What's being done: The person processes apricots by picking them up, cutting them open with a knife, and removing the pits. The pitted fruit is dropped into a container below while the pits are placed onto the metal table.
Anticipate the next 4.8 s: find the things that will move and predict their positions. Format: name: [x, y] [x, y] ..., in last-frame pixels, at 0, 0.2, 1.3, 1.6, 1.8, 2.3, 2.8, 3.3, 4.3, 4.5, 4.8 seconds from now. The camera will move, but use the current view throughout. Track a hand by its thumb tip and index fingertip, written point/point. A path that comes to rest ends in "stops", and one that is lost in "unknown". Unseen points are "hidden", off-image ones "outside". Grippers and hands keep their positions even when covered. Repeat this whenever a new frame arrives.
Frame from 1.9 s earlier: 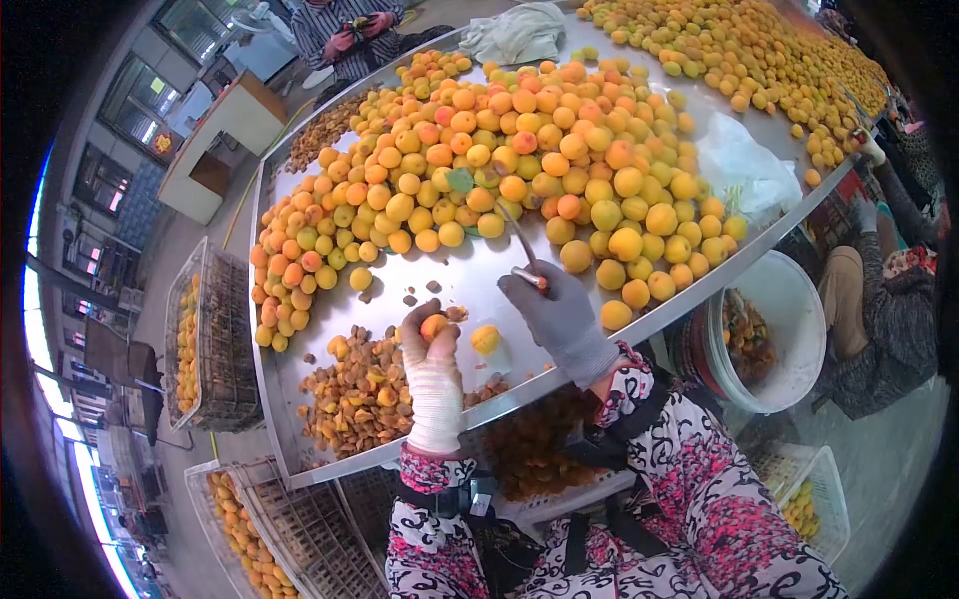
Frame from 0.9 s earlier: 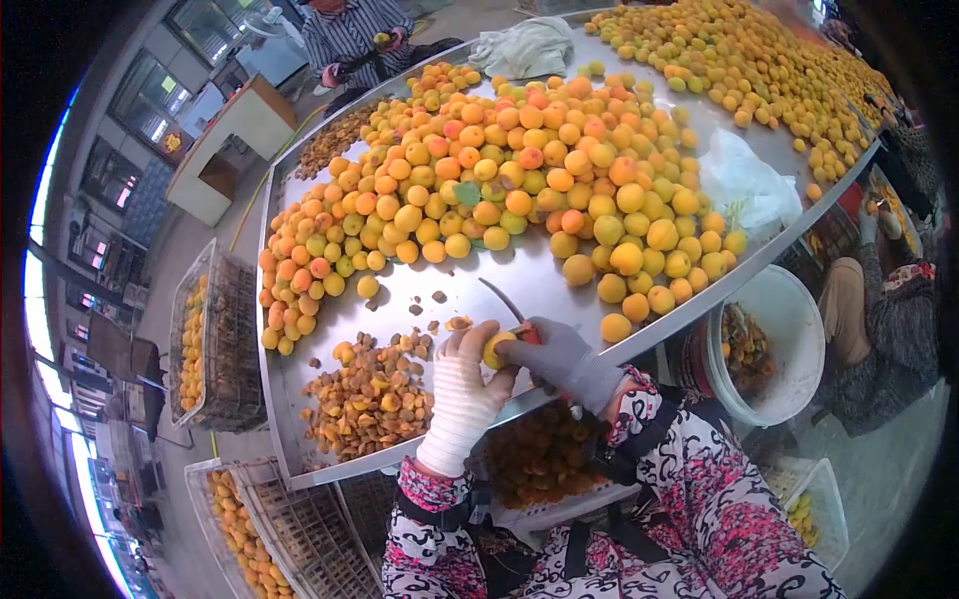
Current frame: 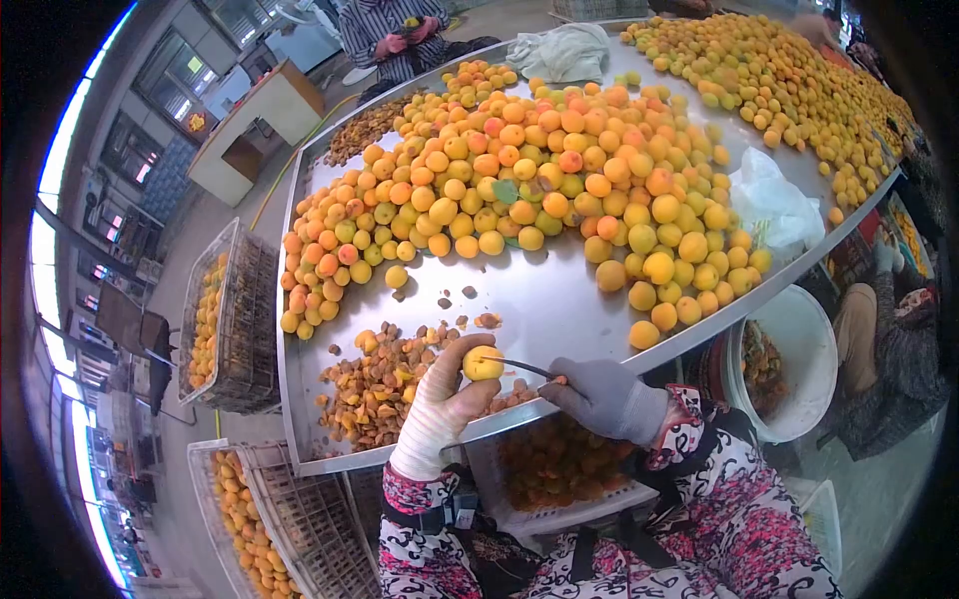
red-handled pitting knife: [551, 376] [554, 377] [541, 364] [536, 358] [532, 358] [533, 368] [525, 376] [567, 316] [547, 313] [554, 320] [566, 328]
yellow apricot: [482, 364] [485, 370] [502, 338] [502, 338] [498, 332] [502, 343] [471, 340] [545, 356] [534, 364] stops
left hand: [495, 388]/[489, 342] [495, 394]/[494, 352] [488, 331]/[510, 316] [513, 346]/[511, 323] [485, 334]/[509, 328] [477, 330]/[509, 329] [461, 328]/[478, 325] [559, 364]/[537, 326] [512, 337]/[541, 340] [522, 341]/[527, 341] [519, 346]/[527, 344]
right hand: [545, 392]/[557, 386] [551, 390]/[565, 387] [530, 372]/[534, 372] [523, 376]/[524, 375] [526, 374]/[533, 369] [525, 384]/[530, 355] [522, 388]/[530, 390] [543, 316]/[537, 327] [518, 327]/[547, 329] [522, 331]/[536, 341] [526, 334]/[534, 334]

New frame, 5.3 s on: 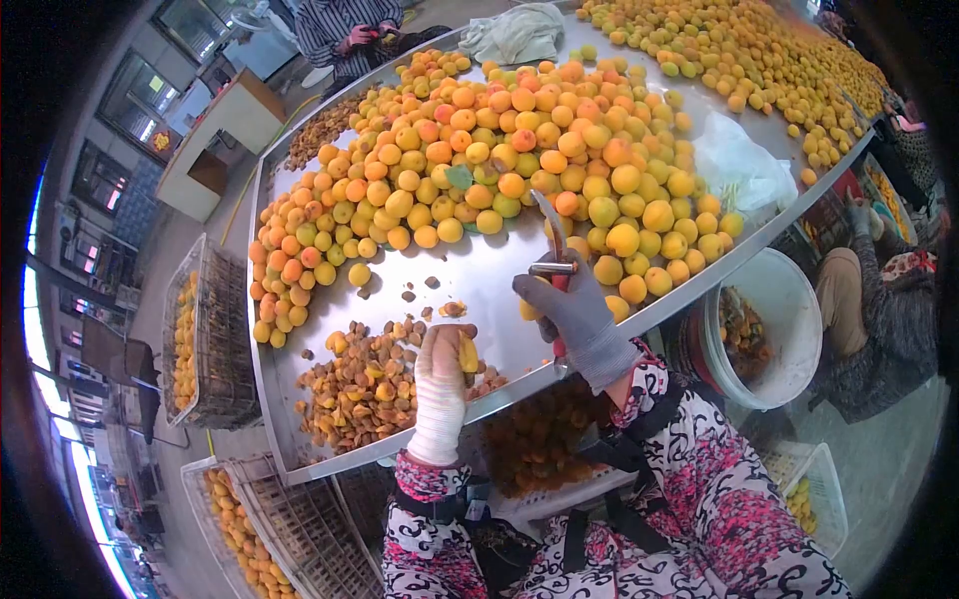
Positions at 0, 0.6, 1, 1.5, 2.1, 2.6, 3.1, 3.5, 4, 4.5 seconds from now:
red-handled pitting knife: [560, 273] [507, 301] [550, 277] [588, 248] [590, 252] [598, 239] [586, 242] [583, 246] [513, 301] [491, 335]
yellow apricot: [468, 355] [484, 345] [484, 347] [517, 353] [524, 360] [527, 362] [518, 375] [511, 373] [491, 364] [472, 355]
left hand: [454, 334]/[471, 334] [468, 333]/[500, 340] [458, 329]/[492, 333] [495, 331]/[527, 325] [506, 341]/[528, 335] [513, 330]/[538, 344] [505, 342]/[529, 356] [494, 336]/[526, 350] [502, 340]/[515, 335] [450, 311]/[471, 315]
right hand: [516, 281]/[538, 273] [493, 317]/[492, 307] [532, 265]/[515, 268] [542, 236]/[547, 262] [543, 241]/[546, 270] [570, 223]/[571, 271] [562, 229]/[565, 279] [554, 232]/[550, 273] [464, 313]/[477, 322] [475, 341]/[487, 329]

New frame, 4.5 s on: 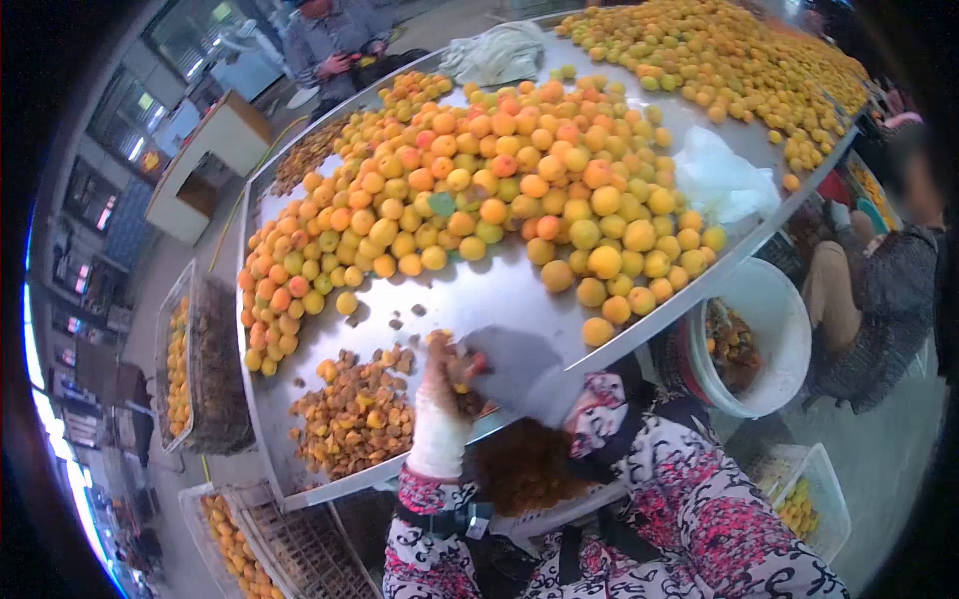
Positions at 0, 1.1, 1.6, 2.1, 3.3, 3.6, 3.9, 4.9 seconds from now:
red-handled pitting knife: [477, 364] [587, 316] [570, 329] [517, 325] [497, 372] [499, 381] [489, 384] [487, 379]
yellow-orange apricot: [596, 331] [585, 337] [542, 345] [480, 355] [416, 368] [420, 372] [427, 365] [442, 355]
left hand: [435, 341]/[456, 344] [519, 454]/[535, 443] [462, 412]/[464, 407] [479, 390]/[469, 348] [414, 383]/[419, 342] [417, 387]/[428, 350] [426, 369]/[443, 342] [431, 353]/[466, 341]
right hand: [461, 371]/[472, 358] [585, 336]/[606, 320] [574, 352]/[592, 332] [497, 334]/[483, 344] [491, 392]/[500, 383] [491, 400]/[508, 394] [476, 402]/[496, 398] [474, 395]/[482, 382]

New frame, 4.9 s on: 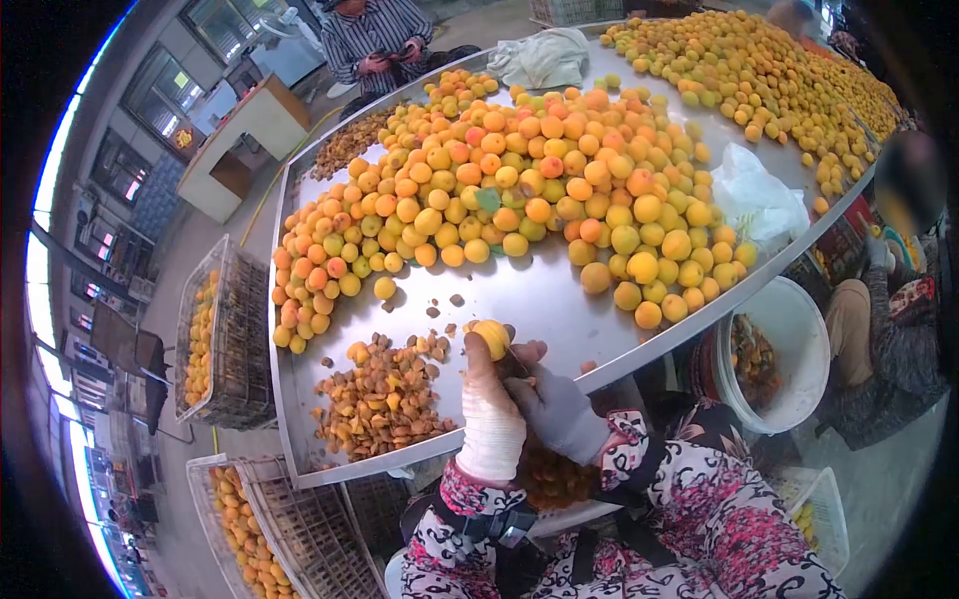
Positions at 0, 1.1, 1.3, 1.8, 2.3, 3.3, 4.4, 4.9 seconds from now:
red-handled pitting knife: [524, 370] [556, 332] [557, 320] [558, 317] [577, 298] [560, 308] [616, 277] [627, 273]
yellow-orange apricot: [489, 340] [501, 357] [538, 361] [530, 355] [512, 371] [534, 369] [548, 386] [528, 375]
brown apricot pit: hidden hidden hidden hidden [562, 339] hidden [541, 385] [524, 376]
left hand: [477, 337]/[509, 330] [497, 357]/[494, 330] [560, 369]/[540, 329] [528, 355]/[526, 336] [485, 347]/[540, 353] [519, 357]/[545, 356] [530, 359]/[556, 366] [515, 345]/[546, 361]
right hand: [512, 383]/[519, 372] [528, 341]/[537, 351] [531, 318]/[530, 328] [526, 317]/[534, 326] [551, 293]/[550, 313] [531, 323]/[537, 324] [587, 255]/[592, 304] [598, 258]/[592, 301]

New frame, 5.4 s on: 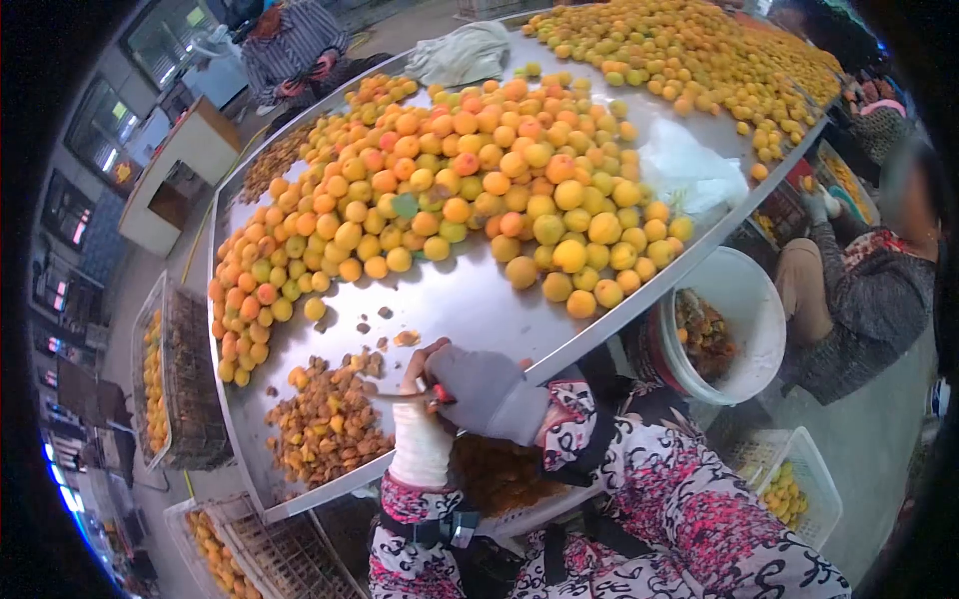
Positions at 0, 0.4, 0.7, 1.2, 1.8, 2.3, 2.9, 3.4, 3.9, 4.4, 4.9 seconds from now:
red-handled pitting knife: [432, 395] [488, 331] [547, 271] [500, 281] [478, 325] [482, 333] [487, 328] [482, 338] [483, 385] [479, 394] [458, 379]
golden apricot: [521, 273] [521, 273] [521, 273] [507, 279] [435, 360] [429, 362] [450, 363] [449, 376] [392, 389] [402, 390] [402, 364]
brown apricot pit: [459, 365] [459, 350] [442, 321] stops
left hand: [418, 361]/[442, 344] [405, 376]/[433, 374] [477, 438]/[495, 424] [464, 405]/[480, 392] [434, 381]/[425, 333] [447, 376]/[411, 334] [451, 381]/[431, 338] [467, 396]/[442, 351] [407, 405]/[390, 362] [418, 406]/[404, 367] [394, 371]/[401, 331]
right hand: [438, 398]/[437, 376] [475, 343]/[485, 329] [541, 281]/[554, 277] [506, 287]/[520, 273] [458, 368]/[446, 339] [455, 357]/[450, 340] [459, 337]/[455, 341] [456, 347]/[456, 350] [473, 403]/[488, 392] [468, 413]/[491, 405] [453, 398]/[458, 376]

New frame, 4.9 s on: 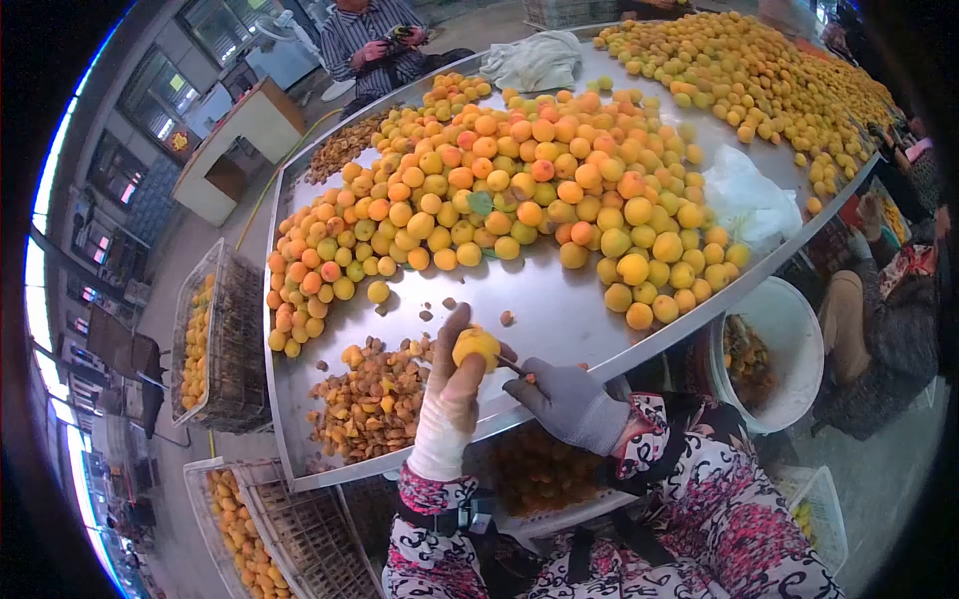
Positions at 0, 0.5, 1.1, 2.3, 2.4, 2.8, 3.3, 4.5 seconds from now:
red-handled pitting knife: [521, 373] [527, 369] [522, 366] [544, 321] [544, 323] [526, 317] [524, 315] [512, 322]
golden apricot: [475, 350] [481, 352] [483, 346] [528, 367] [526, 366] [509, 346] [517, 369] [504, 373]
left hand: [470, 355]/[476, 320] [491, 363]/[481, 323] [484, 346]/[488, 325] [539, 376]/[515, 330] [541, 376]/[514, 328] [509, 349]/[507, 328] [490, 341]/[516, 331] [479, 349]/[519, 344]
right hand: [515, 389]/[521, 370] [518, 386]/[528, 374] [510, 383]/[520, 379] [521, 319]/[519, 330] [517, 320]/[513, 334] [507, 315]/[517, 325] [500, 326]/[521, 332] [492, 339]/[497, 334]

